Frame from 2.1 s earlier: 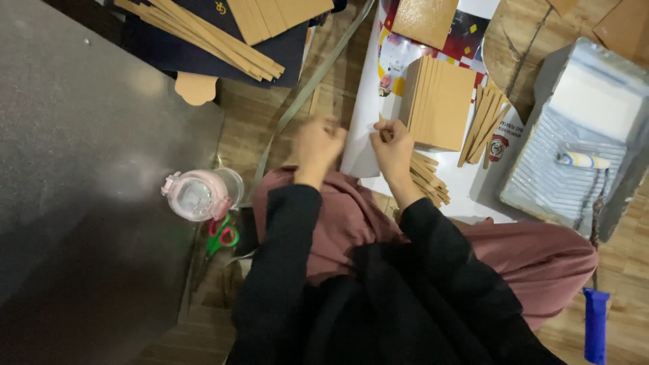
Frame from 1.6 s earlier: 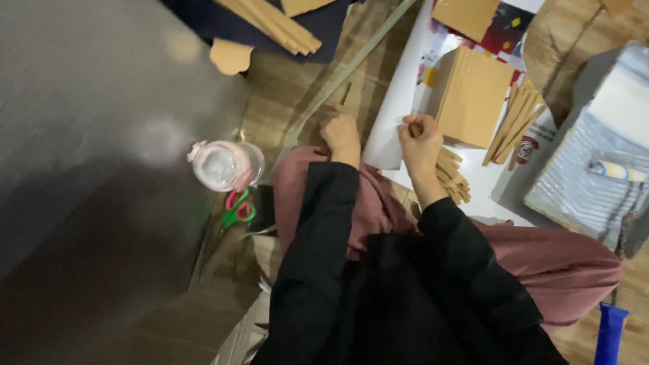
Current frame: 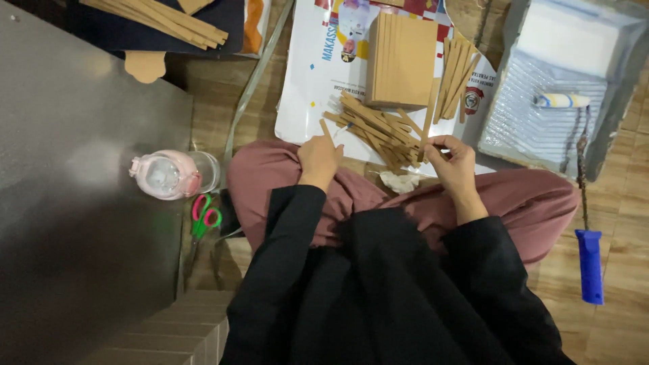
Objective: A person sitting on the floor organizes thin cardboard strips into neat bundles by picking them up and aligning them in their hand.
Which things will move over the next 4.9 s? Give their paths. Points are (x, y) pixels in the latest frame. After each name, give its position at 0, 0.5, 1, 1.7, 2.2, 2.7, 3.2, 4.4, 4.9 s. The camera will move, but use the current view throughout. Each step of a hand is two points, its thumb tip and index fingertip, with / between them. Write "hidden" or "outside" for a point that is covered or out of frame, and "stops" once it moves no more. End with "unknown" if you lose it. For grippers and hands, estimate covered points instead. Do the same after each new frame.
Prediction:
thin cardboard strip: (429, 118) (401, 137) (407, 133) (398, 129) (371, 125) (368, 120) (345, 124) (345, 125) (352, 130)
thin cardboard strip: (328, 137) (327, 140) (337, 132) (340, 139) (350, 146) (360, 153) (370, 160) (378, 133) (371, 128)
left hand: (342, 143)/(325, 146) (328, 145)/(320, 145) (333, 128)/(331, 128) (341, 137)/(337, 129) (359, 158)/(363, 154) (348, 129)/(348, 127) (346, 131)/(344, 129) (343, 132)/(343, 127) (347, 137)/(347, 132)
right hand: (425, 149)/(428, 144) (403, 154)/(404, 153) (407, 157)/(408, 153) (400, 153)/(396, 146) (375, 145)/(375, 137) (377, 159)/(380, 154) (365, 167)/(363, 167) (390, 159)/(387, 145) (375, 160)/(375, 154)

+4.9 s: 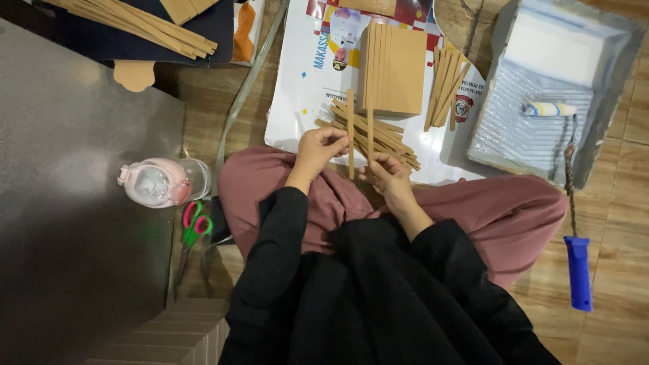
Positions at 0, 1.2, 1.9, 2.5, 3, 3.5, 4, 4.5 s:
thin cardboard strip: (370, 132) (372, 137) (394, 139) (366, 139) (375, 148) (373, 148) (455, 119) (455, 113)
left hand: (346, 141)/(346, 135) (353, 146)/(354, 141) (351, 145)/(351, 141) (352, 148)/(350, 144) (345, 144)/(343, 141) (344, 140)/(343, 139) (335, 129)/(340, 129) (340, 129)/(343, 130)
right hand: (374, 164)/(374, 158) (369, 162)/(372, 158) (381, 159)/(382, 158) (369, 166)/(367, 162) (366, 174)/(368, 172) (364, 172)/(365, 174) (439, 129)/(443, 137) (449, 125)/(445, 130)

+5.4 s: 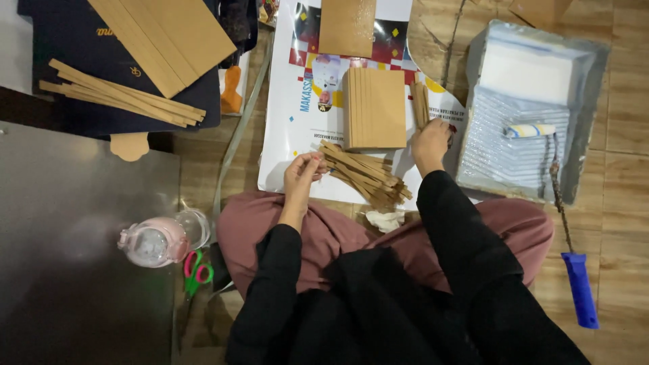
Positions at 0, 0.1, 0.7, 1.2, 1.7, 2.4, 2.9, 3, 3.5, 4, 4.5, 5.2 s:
small bundle of cardboard strips: (422, 116) (420, 116) (423, 120) (331, 157) (291, 164) (287, 174) (287, 175) (286, 175) (286, 175) (286, 170) (289, 168) (291, 170)
large bundle of cardboard strips: (365, 174) (365, 174) (365, 174) (365, 174) (365, 174) (357, 174) (357, 180) (356, 179) (352, 176) (434, 122) (417, 128) (416, 130)
left hand: (317, 159)/(319, 156) (315, 158)/(318, 155) (317, 161)/(320, 157) (322, 163)/(324, 157) (304, 158)/(306, 164) (288, 158)/(288, 159) (287, 158)/(288, 161) (288, 157)/(288, 161) (287, 157)/(288, 160) (289, 155)/(288, 156) (295, 153)/(292, 154) (289, 153)/(288, 155)
right hand: (419, 132)/(431, 127) (416, 134)/(432, 126) (427, 136)/(431, 129) (329, 189)/(332, 167) (300, 197)/(306, 187) (353, 187)/(358, 165) (351, 190)/(354, 170) (351, 192)/(353, 170) (348, 192)/(353, 170) (421, 122)/(437, 109) (412, 119)/(436, 107) (355, 201)/(358, 199)

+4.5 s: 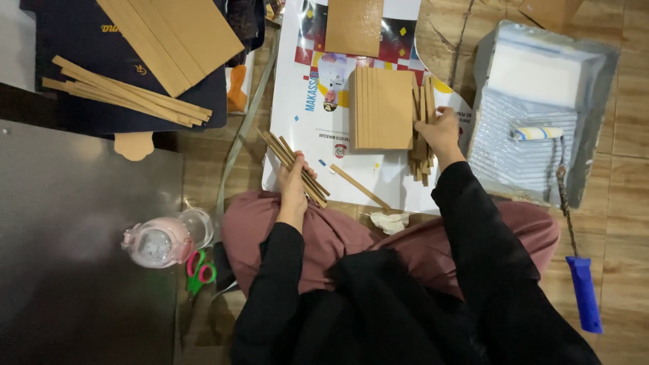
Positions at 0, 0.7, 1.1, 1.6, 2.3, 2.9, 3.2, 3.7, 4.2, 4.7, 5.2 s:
small bundle of cardboard strips: (295, 168) (297, 174) (293, 177) (294, 173) (324, 186) (311, 163) (292, 140) (285, 117) stops
left hand: (300, 154)/(298, 154) (295, 154)/(294, 156) (297, 156)/(295, 157) (302, 161)/(297, 152) (334, 183)/(334, 168) (322, 167)/(316, 158) (306, 153)/(286, 144) (293, 148)/(276, 138) (317, 148)/(312, 135) (365, 148)/(354, 129) (364, 144)/(352, 129)
right hand: (418, 121)/(442, 109) (360, 202)/(363, 201) (360, 200)/(364, 195) (427, 156)/(430, 152) (332, 193)/(331, 184) (318, 203)/(314, 169) (298, 173)/(301, 160) (326, 112)/(331, 93) (406, 99)/(404, 93) (410, 147)/(414, 138) (411, 142)/(414, 135)

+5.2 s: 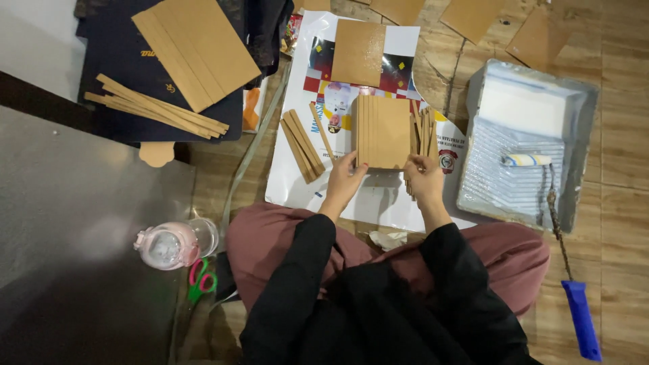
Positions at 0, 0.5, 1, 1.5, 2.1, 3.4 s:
fanned batch of cardboard sheets: (384, 132) (381, 135) (313, 146) (293, 158) (300, 157) (300, 157)
glossy glue-coated cardboard sheet: (358, 53) (358, 53) (358, 53) (358, 53) (365, 54) (396, 136)
left hand: (368, 165)/(356, 151) (366, 168)/(354, 156) (286, 175)/(280, 167) (280, 183)/(263, 174) (282, 153)/(277, 137) (367, 164)/(368, 152)
right hand: (411, 165)/(414, 158) (404, 170)/(407, 163) (343, 180)/(346, 170) (325, 182)/(327, 174) (389, 82)/(382, 80) (426, 161)/(430, 151)

